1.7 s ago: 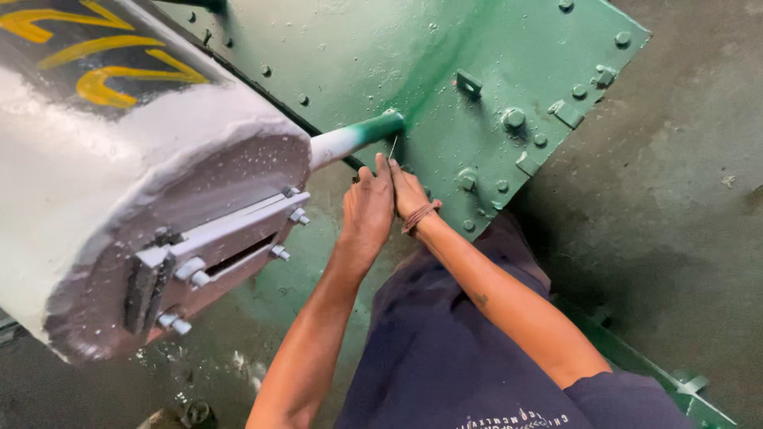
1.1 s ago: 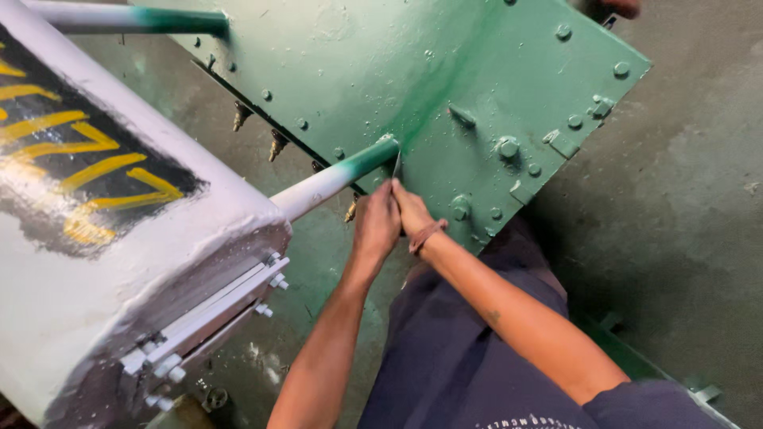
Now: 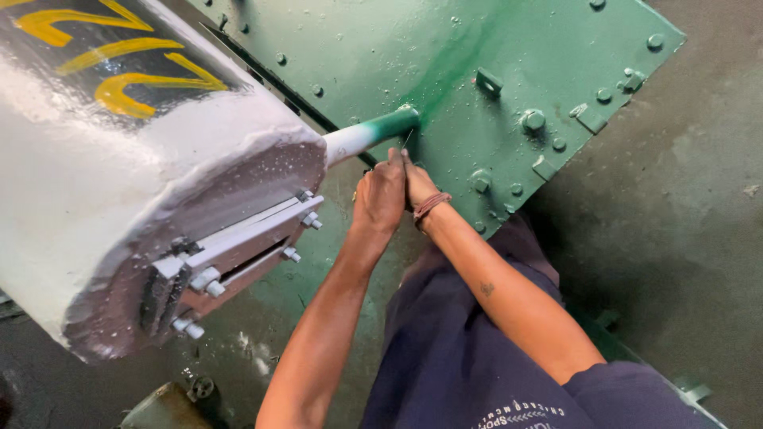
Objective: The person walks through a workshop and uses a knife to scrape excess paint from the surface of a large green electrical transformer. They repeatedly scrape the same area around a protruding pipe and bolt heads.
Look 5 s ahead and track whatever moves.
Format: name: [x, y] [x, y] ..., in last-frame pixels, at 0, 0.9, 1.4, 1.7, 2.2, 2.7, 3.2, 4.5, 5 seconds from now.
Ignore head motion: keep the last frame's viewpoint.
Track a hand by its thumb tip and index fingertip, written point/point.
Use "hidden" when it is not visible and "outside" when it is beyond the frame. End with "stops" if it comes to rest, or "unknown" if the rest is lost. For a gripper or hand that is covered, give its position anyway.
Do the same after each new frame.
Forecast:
metal knife: [403, 154] [421, 140] [440, 174] [480, 165] [477, 168] [474, 169] [471, 171] [470, 169] [469, 178]
left hand: [396, 162]/[393, 161] [413, 163]/[412, 158] [439, 166]/[452, 168] [460, 131]/[478, 131] [453, 137]/[470, 133] [454, 142]/[467, 139] [456, 132]/[466, 132] [456, 135]/[472, 137] [460, 149]/[472, 148]
right hand: [397, 136]/[371, 160] [447, 199]/[457, 201] [449, 201]/[467, 210] [484, 190]/[503, 200] [466, 175]/[486, 184] [476, 187]/[486, 190] [471, 180]/[482, 201] [465, 173]/[471, 200] [475, 184]/[477, 209]

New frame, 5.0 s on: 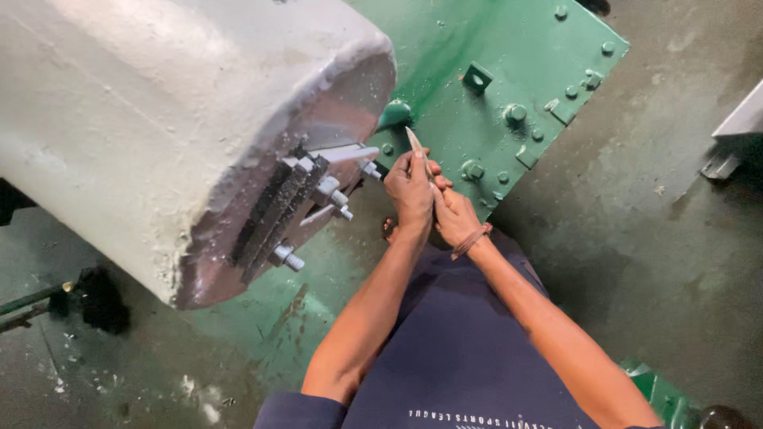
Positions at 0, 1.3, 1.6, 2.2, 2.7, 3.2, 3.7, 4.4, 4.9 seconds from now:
metal knife: [428, 174] [434, 175] [434, 169] [433, 178] [435, 173] [437, 177] stops
left hand: [419, 146]/[430, 146] [424, 147]/[434, 147] [423, 142]/[435, 141] [423, 149]/[434, 151] [425, 142]/[436, 144] [424, 147]/[437, 148] [420, 151]/[432, 153] [425, 148]/[437, 146] [429, 149]/[437, 160]
right hand: [433, 179]/[435, 204] [435, 184]/[430, 184] [431, 176]/[428, 178] [433, 180]/[431, 187] [438, 176]/[436, 193] [436, 189]/[441, 195] [434, 195]/[435, 197] [436, 174]/[429, 196] [442, 184]/[437, 205]

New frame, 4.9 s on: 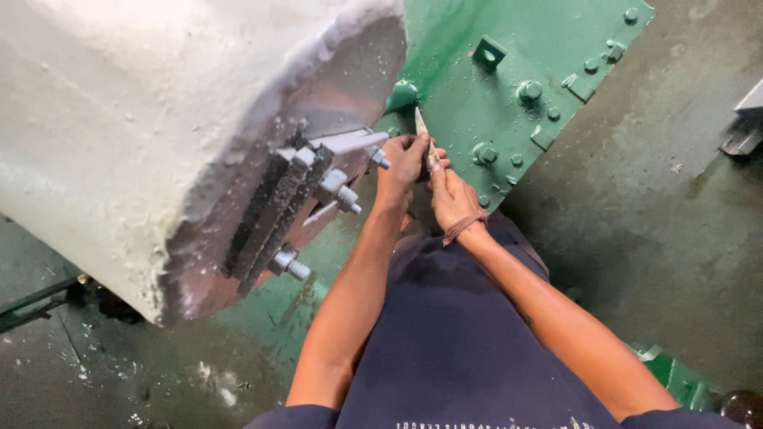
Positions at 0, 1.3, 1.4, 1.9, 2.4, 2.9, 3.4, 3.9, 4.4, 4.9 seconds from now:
metal knife: [434, 162] [422, 166] [423, 168] [416, 166] [422, 149] [410, 167] [413, 165] [418, 158] [432, 174] [447, 159]
left hand: [426, 128]/[435, 140] [417, 127]/[429, 137] [416, 132]/[428, 141] [414, 125]/[425, 139] [419, 111]/[429, 124] [406, 132]/[417, 143] [406, 133]/[416, 142] [411, 128]/[421, 138] [417, 139]/[430, 146] [429, 118]/[442, 126]
right hand: [439, 165]/[436, 187] [413, 159]/[402, 187] [419, 170]/[411, 189] [406, 167]/[401, 188] [414, 144]/[400, 165] [404, 174]/[396, 189] [407, 176]/[399, 191] [413, 169]/[402, 184] [425, 176]/[425, 198] [440, 158]/[441, 186]

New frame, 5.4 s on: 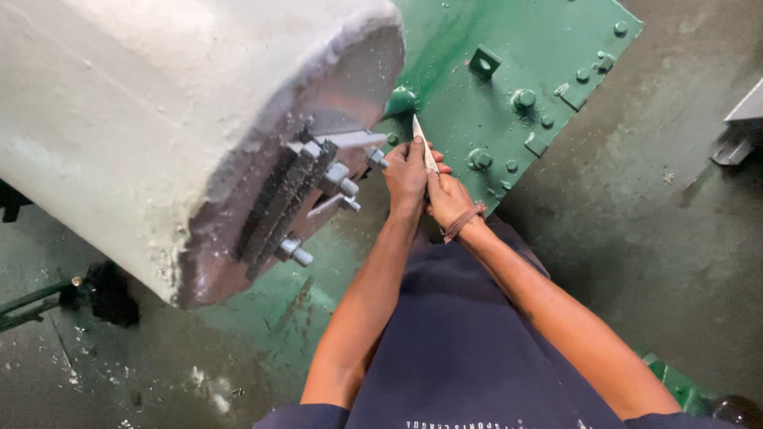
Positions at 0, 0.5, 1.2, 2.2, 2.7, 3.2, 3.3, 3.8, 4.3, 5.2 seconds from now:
metal knife: [432, 167] [438, 169] [425, 170] [430, 167] [418, 167] [419, 167] [419, 167] [414, 160] [412, 157] [414, 147]
left hand: [419, 131]/[432, 142] [423, 137]/[436, 146] [412, 138]/[424, 150] [414, 133]/[429, 144] [414, 139]/[426, 146] [414, 143]/[426, 147] [420, 143]/[431, 146] [413, 134]/[423, 145] [413, 129]/[422, 142] [420, 150]/[404, 143]
right hand: [428, 166]/[425, 195] [437, 177]/[433, 179] [419, 168]/[419, 195] [422, 170]/[424, 191] [405, 165]/[399, 164] [391, 175]/[381, 159] [403, 170]/[400, 161] [415, 161]/[402, 193] [411, 152]/[393, 178] [420, 170]/[391, 184]

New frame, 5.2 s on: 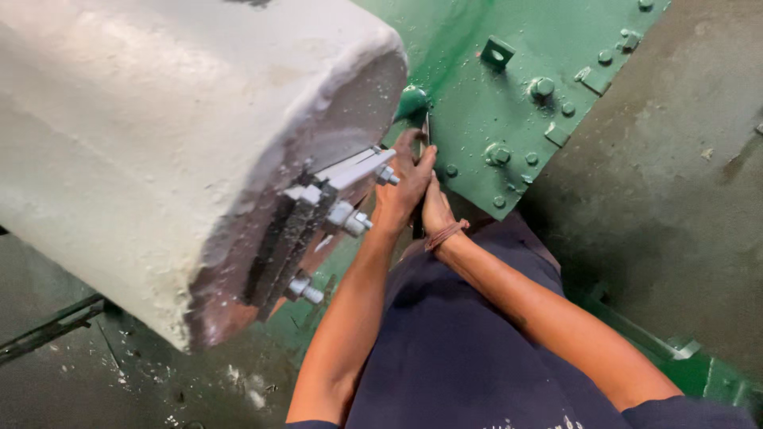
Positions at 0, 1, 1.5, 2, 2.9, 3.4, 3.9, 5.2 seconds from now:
metal knife: [427, 145] [452, 155] [449, 158] [446, 162] [429, 168] [439, 161] [432, 161] [423, 161]
left hand: [434, 148]/[417, 141] [448, 122]/[466, 129] [452, 123]/[467, 132] [433, 127]/[449, 137] [424, 134]/[438, 144] [431, 134]/[445, 146] [426, 138]/[440, 147] [415, 129]/[427, 142]
right hand: [434, 168]/[406, 183] [449, 158]/[450, 178] [442, 177]/[445, 192] [445, 157]/[433, 183] [431, 163]/[424, 199] [435, 164]/[431, 188] [434, 171]/[430, 200] [420, 165]/[415, 197]

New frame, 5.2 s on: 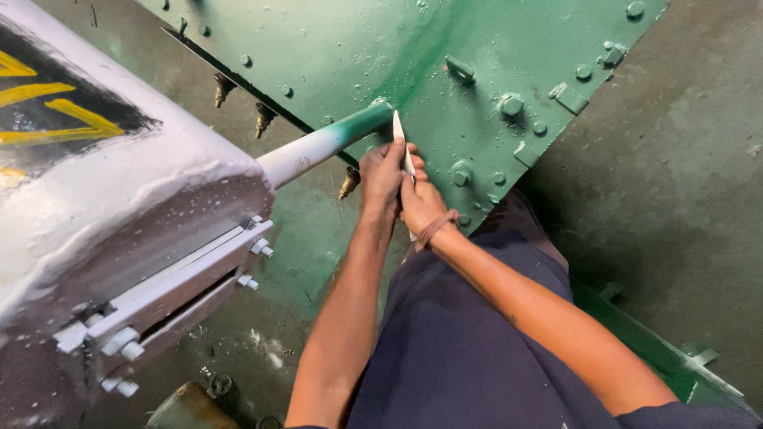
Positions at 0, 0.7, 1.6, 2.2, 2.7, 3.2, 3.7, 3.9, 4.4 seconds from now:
metal knife: [409, 168] [422, 175] [412, 179] [416, 153] [420, 174] [417, 173] [424, 175] [421, 161] [424, 164]
right hand: [405, 172]/[401, 202] [418, 179]/[419, 207] [413, 186]/[407, 209] [414, 160]/[415, 170] [414, 169]/[401, 188] [413, 169]/[401, 187] [415, 167]/[407, 189] [417, 169]/[427, 194] [420, 168]/[427, 192]

